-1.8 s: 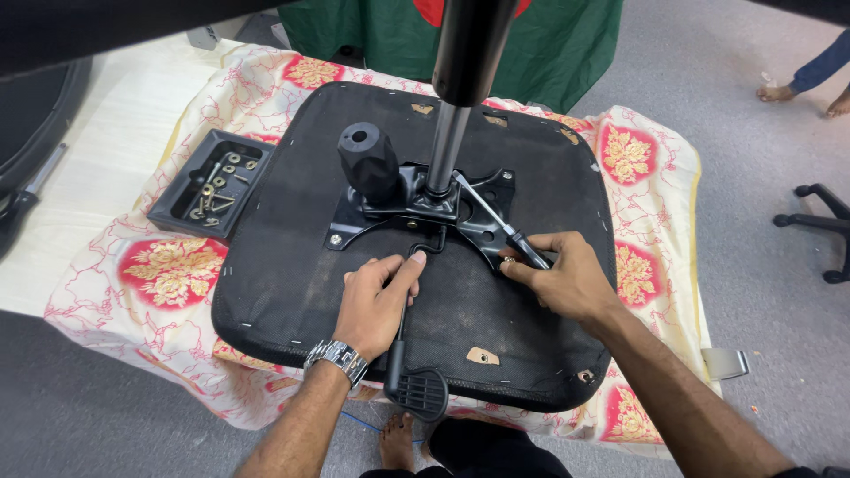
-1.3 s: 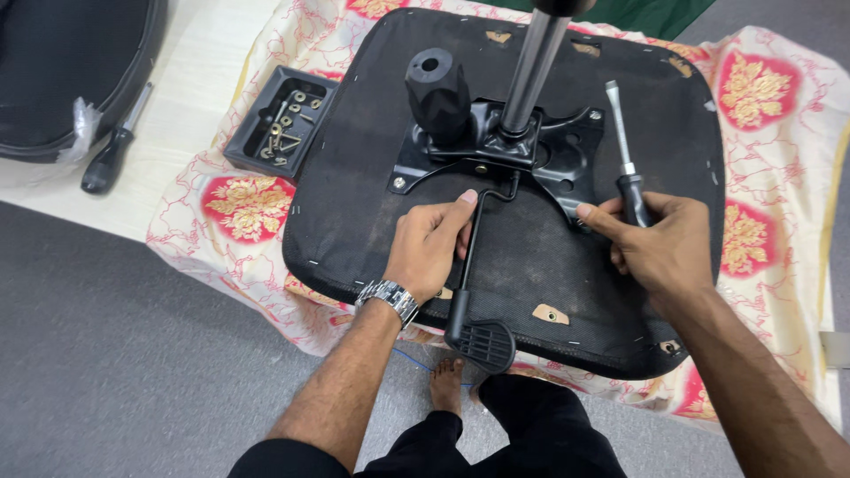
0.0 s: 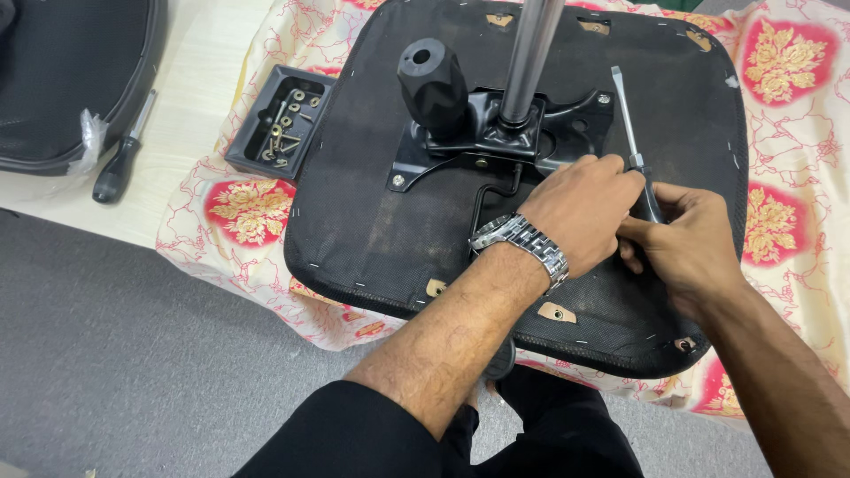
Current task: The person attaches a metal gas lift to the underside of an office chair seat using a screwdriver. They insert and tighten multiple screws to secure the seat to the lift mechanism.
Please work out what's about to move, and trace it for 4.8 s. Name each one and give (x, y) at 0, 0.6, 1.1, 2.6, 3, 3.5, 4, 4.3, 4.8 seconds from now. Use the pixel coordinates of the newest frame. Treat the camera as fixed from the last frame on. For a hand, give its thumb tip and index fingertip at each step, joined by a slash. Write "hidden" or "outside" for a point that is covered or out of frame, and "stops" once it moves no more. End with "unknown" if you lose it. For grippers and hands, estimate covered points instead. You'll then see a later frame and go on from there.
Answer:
black-handled flathead screwdriver: (637, 167) (671, 166) (683, 160) (656, 181) (651, 196) (641, 186) stops
left hand: (620, 226)/(628, 199) (614, 214)/(608, 206) (626, 229)/(607, 197) (607, 205)/(595, 205) (613, 155)/(591, 167) (409, 178)/(405, 207) (407, 180)/(402, 209) (409, 179)/(404, 208) (493, 205)/(468, 246)
right hand: (612, 218)/(612, 212) (630, 207)/(631, 198) (639, 193)/(640, 191) (640, 215)/(681, 216) (635, 210)/(695, 198) (576, 201)/(590, 200) (580, 208)/(582, 180) (593, 214)/(587, 203) (586, 212)/(576, 192)

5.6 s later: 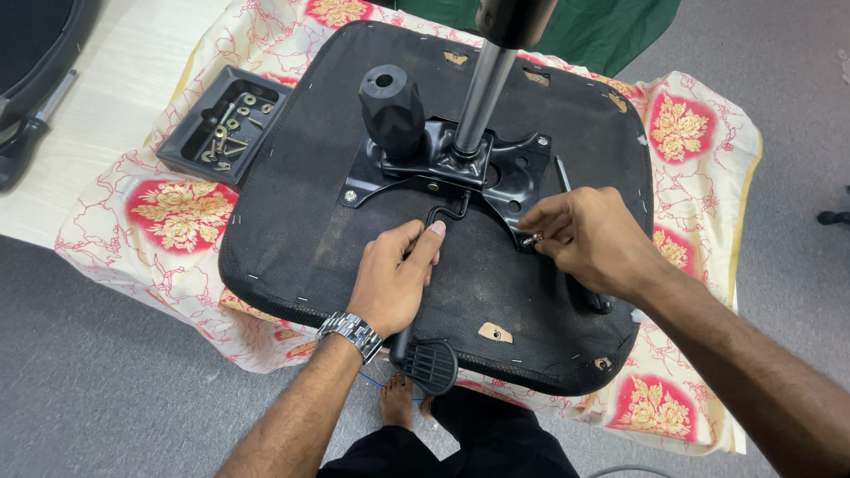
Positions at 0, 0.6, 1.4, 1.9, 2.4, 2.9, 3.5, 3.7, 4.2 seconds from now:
small metal screw: (530, 240) (532, 236) (530, 241) (532, 238) (530, 244) (525, 248) (519, 253) (521, 249) (547, 235)
left hand: (441, 225)/(431, 269) (440, 226)/(433, 270) (441, 227)/(433, 272) (442, 228)/(432, 272) (441, 229)/(432, 272) (439, 231)/(429, 276) (435, 236)/(427, 268) (295, 155)/(282, 167) (216, 166)/(223, 155)
right hand: (540, 242)/(522, 222) (533, 248)/(527, 220) (539, 245)/(527, 232) (531, 249)/(530, 233) (549, 248)/(535, 239) (517, 244)/(529, 244) (506, 262)/(509, 255) (507, 261)/(512, 257) (531, 245)/(535, 247)

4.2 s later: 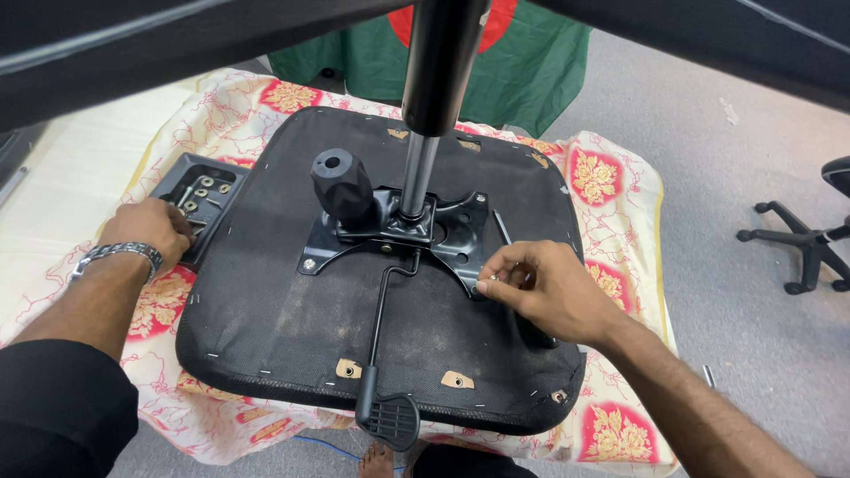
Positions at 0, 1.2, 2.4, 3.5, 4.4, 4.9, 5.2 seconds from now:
small metal screw: (491, 279) (473, 275) (477, 283) (480, 281) (478, 281) (473, 286) (481, 279)
left hand: (182, 243)/(188, 232) (465, 263)/(464, 260) (351, 278)/(343, 285) (351, 279)/(345, 285) (353, 280)/(346, 284) stops
right hand: (483, 288)/(487, 290) (479, 256)/(472, 283) (483, 288)/(486, 282) (485, 288)/(488, 275) (486, 287)/(487, 275) (477, 286)/(482, 280) (473, 299)/(483, 263)

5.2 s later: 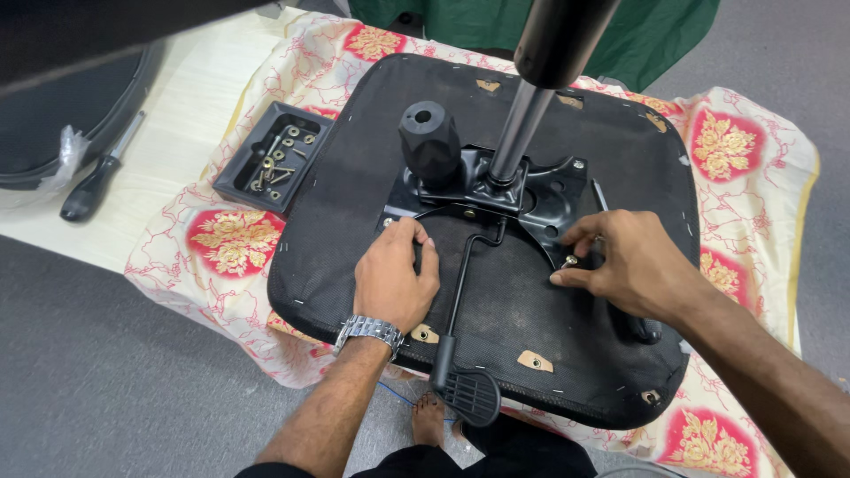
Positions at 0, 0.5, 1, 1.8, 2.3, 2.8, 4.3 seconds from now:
left hand: (430, 243)/(420, 243) (431, 244)/(419, 242) (431, 245)/(418, 245) (431, 246)/(418, 246) (541, 246)/(523, 239) (572, 268)/(560, 269) (598, 268)/(565, 263)
right hand: (553, 279)/(568, 241) (557, 269)/(586, 260) (560, 281)/(591, 258) (559, 273)/(581, 269) (618, 263)/(654, 268) (616, 278)/(641, 310) (616, 278)/(639, 311)

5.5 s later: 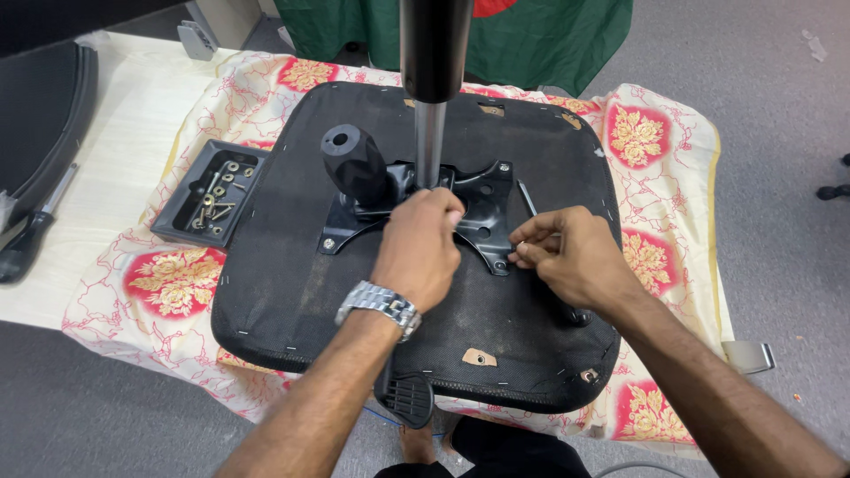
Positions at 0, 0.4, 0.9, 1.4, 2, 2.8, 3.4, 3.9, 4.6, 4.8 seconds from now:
small metal screw: (514, 251) (494, 263) hidden hidden hidden hidden (488, 264) stops
left hand: (452, 213)/(454, 215) (227, 229)/(227, 235) (211, 223)/(211, 213) (213, 216)/(202, 209) (394, 242)/(387, 261) (394, 247)/(378, 292) stops
right hand: (519, 247)/(513, 240) (498, 260)/(497, 245) (490, 265)/(513, 261) (476, 259)/(504, 255) (490, 266)/(500, 258) (512, 276)/(488, 261) (488, 269)/(484, 260) (494, 266)/(490, 259) (494, 272)/(494, 264) (492, 274)/(482, 268)

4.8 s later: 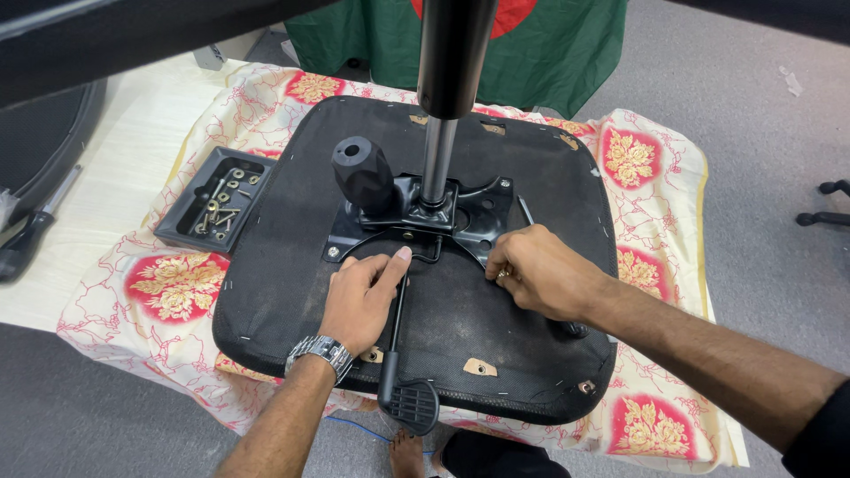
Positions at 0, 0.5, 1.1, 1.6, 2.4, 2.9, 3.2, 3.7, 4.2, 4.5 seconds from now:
left hand: (411, 251)/(395, 299) (417, 257)/(414, 289) stops
right hand: (501, 281)/(492, 275) (498, 275)/(503, 274) (493, 271)/(517, 270) (512, 282)/(504, 275) (496, 269)/(503, 269) (499, 272)/(522, 272) (504, 272)/(513, 264) (506, 275)/(522, 270) (506, 273)/(510, 257) (503, 280)/(507, 266)

